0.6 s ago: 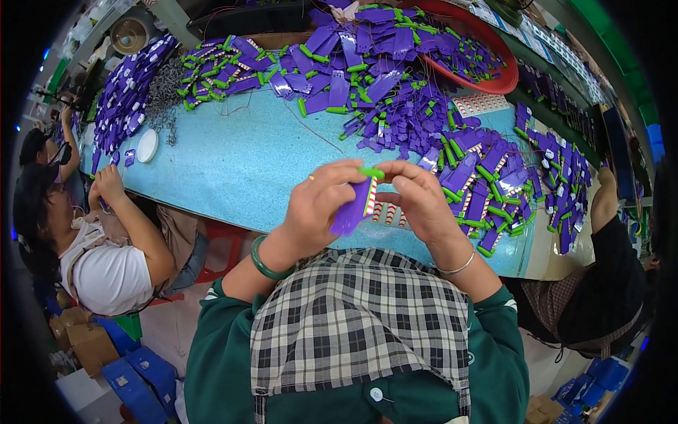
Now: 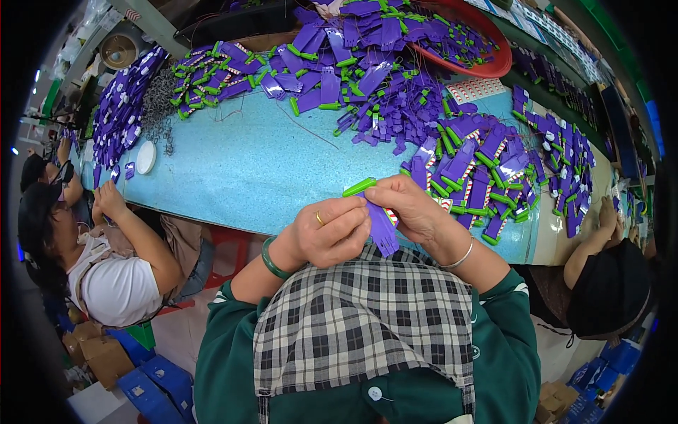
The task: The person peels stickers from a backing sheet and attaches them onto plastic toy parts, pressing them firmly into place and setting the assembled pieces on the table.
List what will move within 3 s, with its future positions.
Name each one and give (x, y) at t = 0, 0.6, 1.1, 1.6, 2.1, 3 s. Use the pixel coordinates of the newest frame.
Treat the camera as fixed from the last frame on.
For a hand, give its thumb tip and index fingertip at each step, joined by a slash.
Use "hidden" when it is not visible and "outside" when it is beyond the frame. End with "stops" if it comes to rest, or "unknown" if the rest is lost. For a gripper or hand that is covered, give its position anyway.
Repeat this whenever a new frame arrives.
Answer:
purple toy body with green bar and striped sticker: (377, 219) (403, 176) (393, 168) (377, 168) (382, 174) (358, 190)
small purple and green toy piece with red wire: hidden hidden hidden (358, 178) (352, 170) (387, 204)
left hand: (358, 222)/(364, 225) (382, 178)/(380, 173) (337, 140)/(335, 131) (367, 184)/(366, 171) (353, 175)/(353, 162) (374, 196)/(375, 191)
right hand: (364, 192)/(375, 210) (407, 187)/(406, 173) (401, 185)/(395, 164) (387, 182)/(377, 165) (396, 188)/(394, 163) (376, 218)/(370, 179)

